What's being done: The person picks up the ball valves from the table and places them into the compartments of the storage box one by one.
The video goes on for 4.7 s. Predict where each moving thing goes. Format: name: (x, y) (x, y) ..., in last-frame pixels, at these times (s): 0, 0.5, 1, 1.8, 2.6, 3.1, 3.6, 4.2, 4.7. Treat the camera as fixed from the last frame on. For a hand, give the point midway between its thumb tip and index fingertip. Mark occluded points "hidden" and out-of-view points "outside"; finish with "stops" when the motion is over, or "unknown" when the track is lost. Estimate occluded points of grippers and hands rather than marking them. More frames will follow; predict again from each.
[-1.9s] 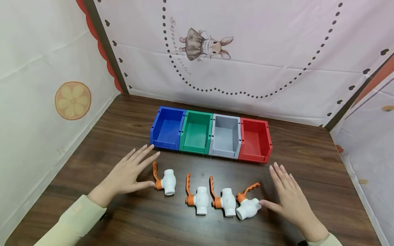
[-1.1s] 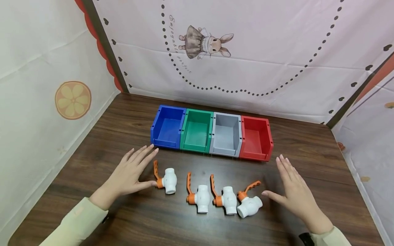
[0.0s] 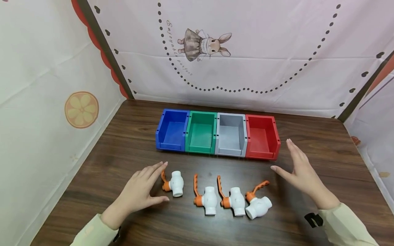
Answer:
white ball valve with orange handle: (175, 184) (175, 184) (175, 184) (175, 185) (176, 184) (175, 184) (171, 181) (168, 161) (171, 140)
left hand: (165, 182) (172, 183) (175, 184) (176, 185) (176, 184) (175, 185) (171, 182) (168, 161) (170, 140)
right hand: (278, 154) (277, 144) stops

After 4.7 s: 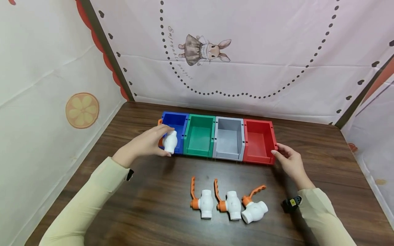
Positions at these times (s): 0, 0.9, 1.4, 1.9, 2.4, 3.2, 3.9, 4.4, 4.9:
white ball valve with orange handle: (169, 142) (175, 132) (175, 135) (177, 136) stops
left hand: (169, 142) (175, 132) (174, 135) (176, 137) (177, 137) (178, 137) (176, 132) (177, 137) (185, 152)

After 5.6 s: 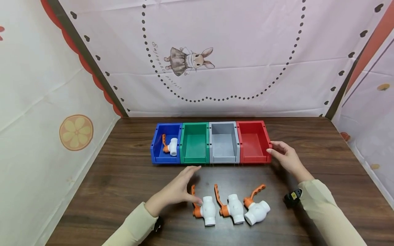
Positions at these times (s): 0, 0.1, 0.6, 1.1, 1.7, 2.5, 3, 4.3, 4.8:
white ball valve with orange handle: (206, 210) (206, 210) (206, 210) (206, 210) (208, 209) (208, 210) (207, 209) (197, 194) (195, 183)
left hand: (199, 184) (201, 186) (205, 196) (206, 202) (210, 209) (209, 211) (208, 210) (196, 196) (194, 184)

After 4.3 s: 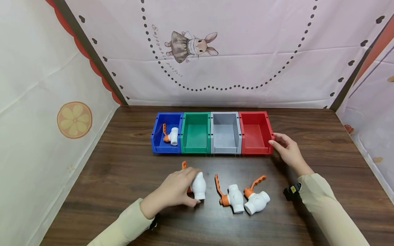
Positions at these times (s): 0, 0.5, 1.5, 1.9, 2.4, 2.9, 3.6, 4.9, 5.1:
white ball valve with orange handle: (198, 186) (196, 175) (196, 151) (195, 145) (195, 139) (195, 134) (198, 132) (200, 134) (201, 134)
left hand: (197, 188) (195, 176) (195, 153) (195, 146) (195, 141) (195, 135) (198, 132) stops

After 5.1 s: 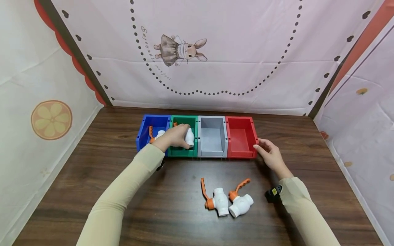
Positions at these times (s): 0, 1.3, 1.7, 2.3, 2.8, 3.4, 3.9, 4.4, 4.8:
left hand: (188, 137) (188, 141) (188, 140) (188, 139) (186, 136) (192, 138) (209, 154) (216, 174) (218, 193)

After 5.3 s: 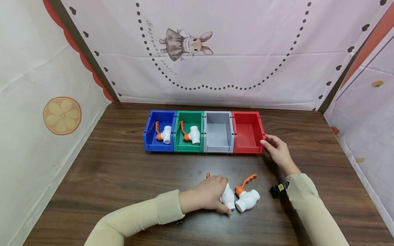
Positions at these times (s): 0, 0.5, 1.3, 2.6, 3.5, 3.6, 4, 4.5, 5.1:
white ball valve with orange handle: (227, 197) (226, 197) (226, 197) (224, 176) (225, 138) (225, 137) (226, 134) (226, 131) (226, 130)
left hand: (227, 198) (227, 198) (226, 199) (224, 178) (226, 141) (226, 139) (226, 136) (226, 133) (226, 131)

